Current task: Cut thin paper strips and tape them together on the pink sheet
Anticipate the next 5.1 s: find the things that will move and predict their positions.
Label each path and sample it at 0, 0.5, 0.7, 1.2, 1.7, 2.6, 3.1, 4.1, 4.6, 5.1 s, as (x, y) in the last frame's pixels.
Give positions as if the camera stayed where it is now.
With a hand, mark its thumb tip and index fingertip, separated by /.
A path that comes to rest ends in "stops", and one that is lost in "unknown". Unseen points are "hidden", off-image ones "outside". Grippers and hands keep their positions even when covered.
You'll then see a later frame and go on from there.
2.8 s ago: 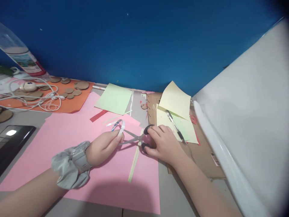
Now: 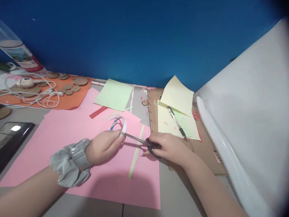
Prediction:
black-handled scissors: (145, 143) (146, 144) (146, 144) (143, 145) (161, 122) (167, 125) stops
thin tape roll: (118, 126) (119, 127) (119, 127) (119, 127) (113, 119) (117, 127) (116, 126) (105, 123) (90, 117) (90, 117)
white tape strip: hidden hidden hidden hidden hidden hidden hidden (168, 109) (146, 147) (141, 146)
left hand: (123, 136)/(120, 146) (124, 137)/(120, 148) (124, 137)/(120, 148) (123, 137)/(121, 146) (115, 126)/(120, 132) (123, 137)/(125, 143) (123, 137)/(123, 143) (110, 130)/(106, 138) (141, 161)/(150, 157) (146, 167)/(152, 179)
right hand: (153, 147)/(157, 149) (152, 149)/(152, 151) (153, 148)/(151, 151) (153, 151)/(157, 151) (168, 127)/(166, 120) (131, 136)/(123, 131) (130, 135)/(123, 131) (206, 105)/(202, 99) (178, 161)/(165, 156) (160, 149)/(149, 157)

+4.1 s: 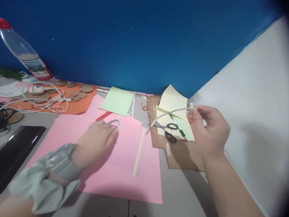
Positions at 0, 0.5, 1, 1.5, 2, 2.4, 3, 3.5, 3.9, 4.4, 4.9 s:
thin tape roll: (113, 125) (97, 121) stops
white tape strip: (166, 114) (150, 144) (145, 145) (145, 151) (179, 147) (171, 169) (148, 148) (146, 153) (142, 154) (145, 151) (140, 158)
left hand: (117, 132)/(113, 139) (147, 155)/(153, 154) (150, 161)/(155, 172) (150, 163)/(150, 169) (137, 159)/(143, 159) (137, 169)/(143, 148) (140, 156)/(139, 160) (140, 165)/(137, 170) (140, 159)/(133, 168) (140, 159)/(131, 169) (138, 162)/(129, 169)
right hand: (195, 111)/(193, 106) (176, 154)/(165, 150) (161, 146)/(152, 153) (158, 129)/(155, 131) (191, 129)/(192, 129) (170, 141)/(174, 140) (160, 129)/(161, 126) (154, 137)/(154, 134) (159, 137)/(156, 136) (161, 133)/(159, 136) (164, 135)/(157, 128)

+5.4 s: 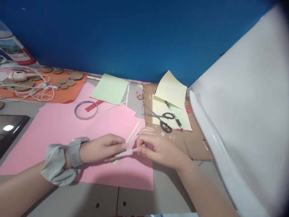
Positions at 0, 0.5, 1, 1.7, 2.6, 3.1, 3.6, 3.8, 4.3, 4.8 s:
white tape strip: (130, 152) (137, 158) (130, 149) (131, 149) (131, 148) (132, 153) (129, 153) (129, 153) (130, 151) (130, 150)
left hand: (130, 146)/(120, 158) (125, 160)/(121, 147) (122, 157)/(121, 147) (125, 154)/(121, 147) (124, 157)/(121, 148) (125, 147)/(123, 147) (125, 157)/(123, 148) (125, 163)/(123, 148) stops
right hand: (136, 149)/(143, 153) (132, 162)/(143, 162) (128, 149)/(133, 150) (130, 149)/(134, 149) (133, 147)/(137, 148) (132, 152)/(138, 151) (127, 154)/(133, 154) (129, 153)/(134, 153) stops

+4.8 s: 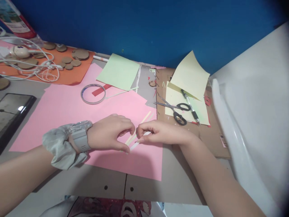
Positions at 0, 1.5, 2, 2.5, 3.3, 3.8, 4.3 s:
white tape strip: (140, 140) (139, 140) (139, 141) (139, 141) (140, 140) (149, 152) (140, 143)
left hand: (135, 153)/(131, 135) (134, 152)/(130, 136) (131, 144)/(132, 136) (131, 153)/(132, 136) (130, 149)/(131, 136) (131, 148)/(133, 134) (130, 142)/(135, 130)
right hand: (139, 141)/(145, 141) (138, 142)/(144, 141) (139, 143)/(145, 142) (140, 141)/(145, 141) (140, 143)/(145, 142) (150, 151)/(154, 148) (141, 142)/(146, 141)

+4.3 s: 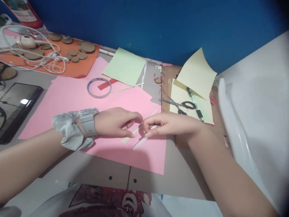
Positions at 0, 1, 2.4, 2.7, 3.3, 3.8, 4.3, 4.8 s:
left hand: (135, 136)/(140, 126) (137, 140)/(143, 122) (138, 146)/(144, 116) (138, 147)/(145, 113) stops

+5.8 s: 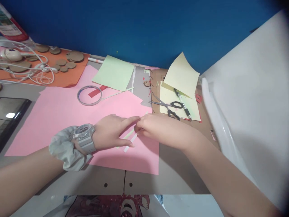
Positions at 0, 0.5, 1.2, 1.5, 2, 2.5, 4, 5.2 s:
left hand: (137, 145)/(139, 118) (136, 145)/(138, 118) (137, 146)/(138, 119) (137, 145)/(137, 119) (136, 146)/(138, 121) (134, 145)/(142, 124) (134, 143)/(143, 124) (135, 144)/(145, 122)
right hand: (145, 131)/(140, 136) (154, 119)/(158, 123) (156, 120)/(155, 129) (154, 113)/(158, 123) (152, 110)/(158, 121) (154, 113)/(159, 122) (155, 109)/(151, 112) (149, 109)/(153, 115)

